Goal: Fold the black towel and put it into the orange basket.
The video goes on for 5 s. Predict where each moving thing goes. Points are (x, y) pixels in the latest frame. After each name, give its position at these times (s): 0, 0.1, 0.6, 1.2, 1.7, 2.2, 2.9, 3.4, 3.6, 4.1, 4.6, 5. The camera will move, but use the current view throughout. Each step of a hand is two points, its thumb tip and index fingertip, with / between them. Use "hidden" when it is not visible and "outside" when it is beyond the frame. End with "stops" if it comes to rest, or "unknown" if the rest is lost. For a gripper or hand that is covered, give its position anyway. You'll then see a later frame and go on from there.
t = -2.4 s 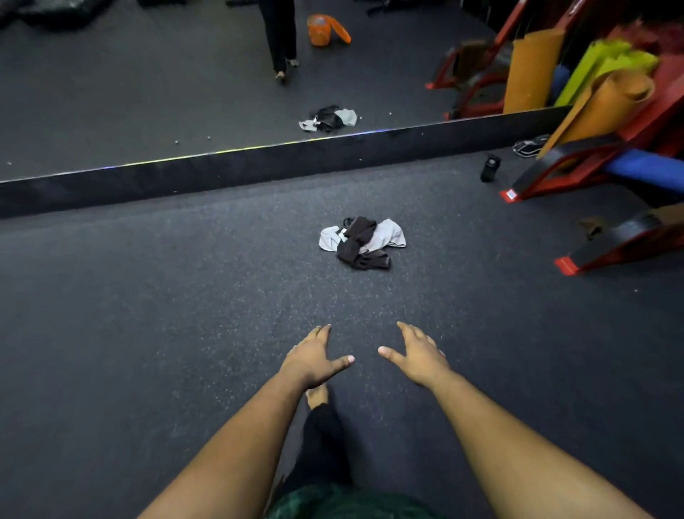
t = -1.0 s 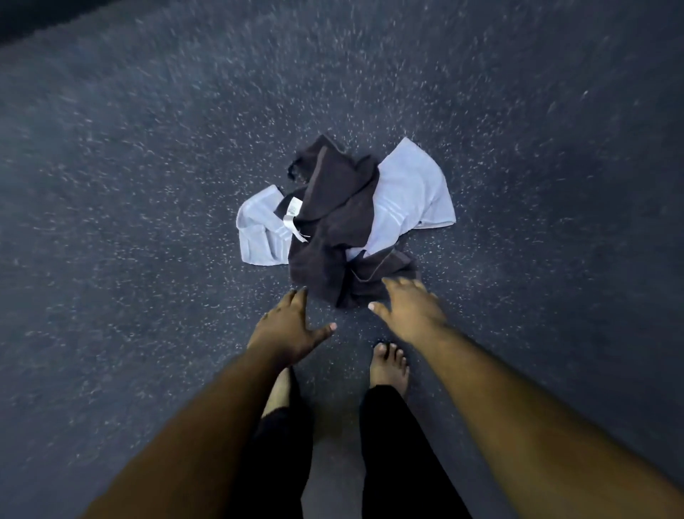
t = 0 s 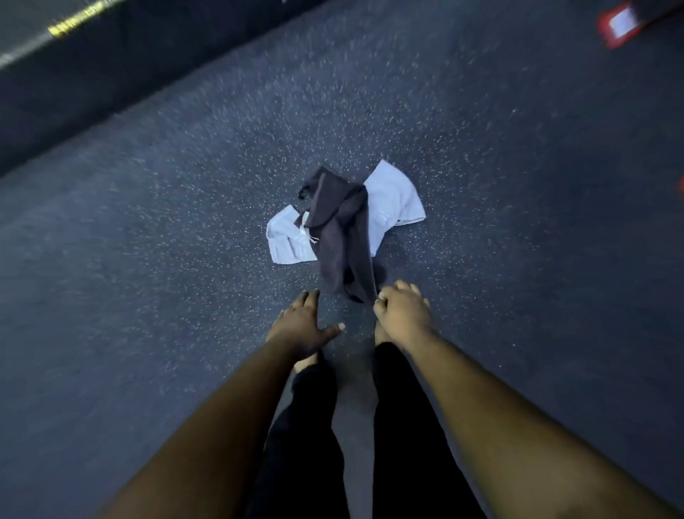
black towel: (342, 233) (344, 255) outside outside outside outside hidden hidden hidden outside outside outside
left hand: (344, 327)/(314, 287) (348, 353)/(315, 300) outside outside outside outside unknown
right hand: (380, 306)/(382, 307) (393, 336)/(396, 339) outside outside unknown

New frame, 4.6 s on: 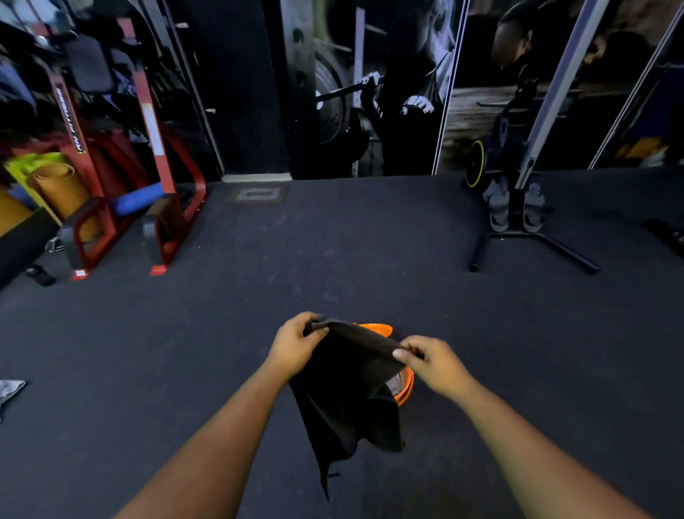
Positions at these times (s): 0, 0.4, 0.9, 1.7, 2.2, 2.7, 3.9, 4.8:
black towel: (344, 391) (341, 395) (330, 401) (325, 388) (319, 347) (329, 329) (340, 368) (349, 344)
left hand: (328, 335)/(327, 325) (316, 335)/(309, 333) (327, 337)/(333, 324) (327, 316)/(336, 312) (286, 267)/(291, 269) (270, 256)/(276, 260) (311, 321)/(332, 333) (304, 284)/(307, 291)
right hand: (396, 349)/(402, 356) (392, 335)/(393, 341) (344, 330)/(339, 331) (348, 323)/(347, 313) (392, 300)/(399, 299) (372, 298)/(392, 299) (368, 265)/(364, 265) (396, 312)/(393, 304)

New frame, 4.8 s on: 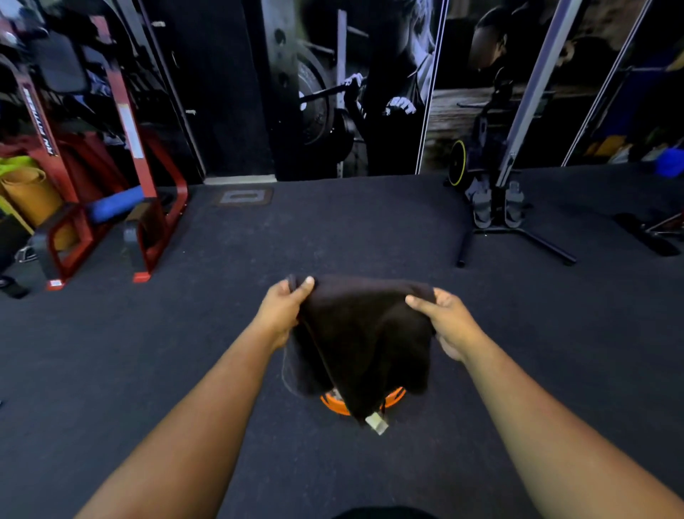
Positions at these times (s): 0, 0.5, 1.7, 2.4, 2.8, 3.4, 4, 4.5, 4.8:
black towel: (361, 340) (359, 343) (363, 324) (369, 292) (377, 333) (382, 330) (406, 315) (379, 318) (372, 317)
left hand: (313, 283)/(316, 290) (317, 288)/(302, 291) (310, 270)/(302, 272) (315, 196)/(309, 188) (325, 296)/(332, 296) (344, 311)/(323, 274) (359, 285)/(354, 277) (350, 303)/(353, 301) (338, 305)/(339, 303)
right hand: (406, 307)/(402, 299) (406, 293)/(404, 289) (422, 294)/(431, 293) (403, 309)/(405, 295) (416, 294)/(410, 286) (425, 318)/(436, 293) (467, 289)/(468, 284) (411, 289)/(410, 280) (394, 294)/(396, 289)

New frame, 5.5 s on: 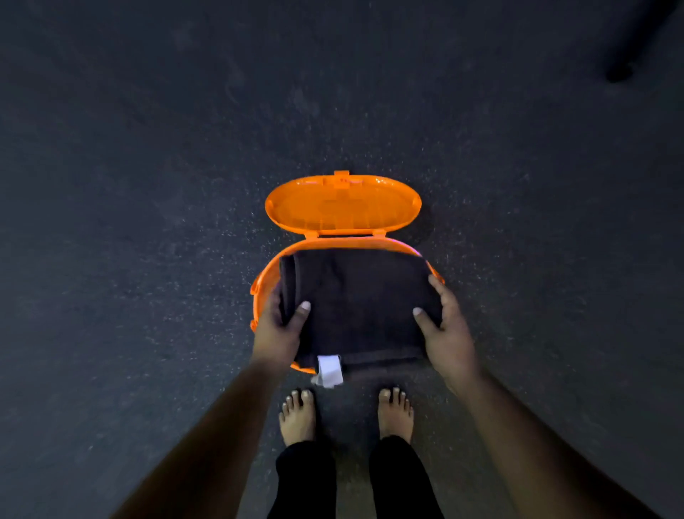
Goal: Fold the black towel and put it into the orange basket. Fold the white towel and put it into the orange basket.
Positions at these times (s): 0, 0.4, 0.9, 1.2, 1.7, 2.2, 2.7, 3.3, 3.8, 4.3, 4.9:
black towel: (359, 306) (353, 311) (344, 317) stops
left hand: (304, 308)/(291, 285) (307, 312)/(282, 287) (349, 325)/(330, 287) (349, 340)/(330, 293) outside/(187, 469) unknown
right hand: (418, 310)/(430, 278) (397, 322)/(406, 300) (352, 321)/(358, 285) (354, 331)/(362, 288) outside/(337, 400) unknown

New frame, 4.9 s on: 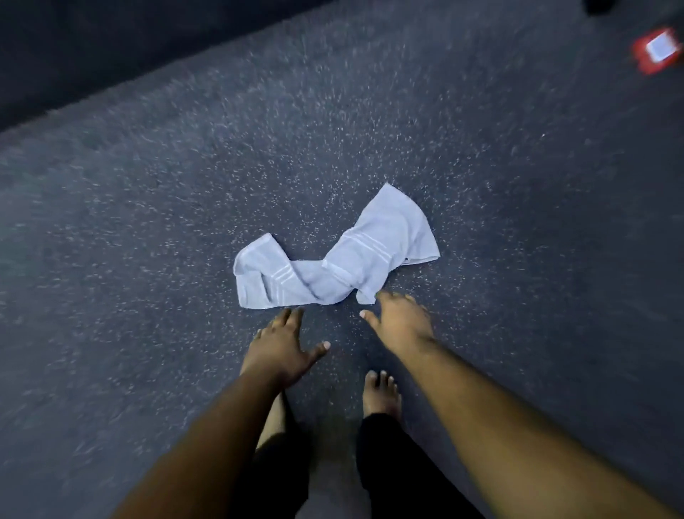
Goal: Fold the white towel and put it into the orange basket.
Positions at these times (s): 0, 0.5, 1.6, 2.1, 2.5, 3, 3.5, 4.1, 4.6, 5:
left hand: (329, 338)/(298, 300) (315, 312)/(296, 282) unknown
right hand: (362, 307)/(378, 298) (361, 279)/(360, 277) unknown

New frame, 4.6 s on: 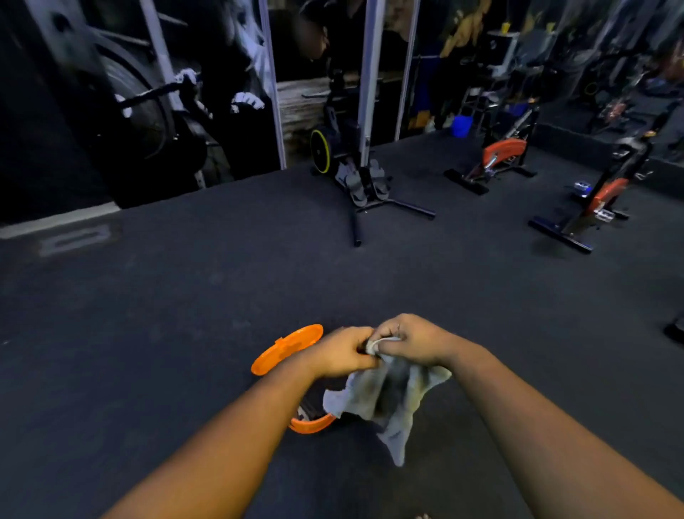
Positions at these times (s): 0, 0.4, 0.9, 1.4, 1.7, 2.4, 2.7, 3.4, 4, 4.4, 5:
white towel: (387, 394) (422, 365) (397, 390) (407, 455) (434, 442) (472, 441) (461, 432) (415, 387) (435, 372) (459, 322) (438, 349)
left hand: (377, 364)/(369, 355) (354, 347)/(335, 353) (317, 402)/(305, 418) (377, 417)/(370, 424) (370, 415)/(373, 420) (432, 384)/(433, 382) (423, 374)/(434, 361) (366, 297)/(368, 289) (330, 301)/(331, 304) (426, 306)/(409, 296) (473, 350)/(414, 325)
right hand: (380, 344)/(371, 347) (435, 323)/(450, 318) (440, 284)/(446, 298) (406, 389)/(403, 388) (418, 367)/(420, 364) (426, 371)/(425, 385) (431, 352)/(427, 372) (430, 350)/(420, 334) (445, 256)/(458, 255) (472, 224)/(466, 204) (420, 296)/(410, 295)

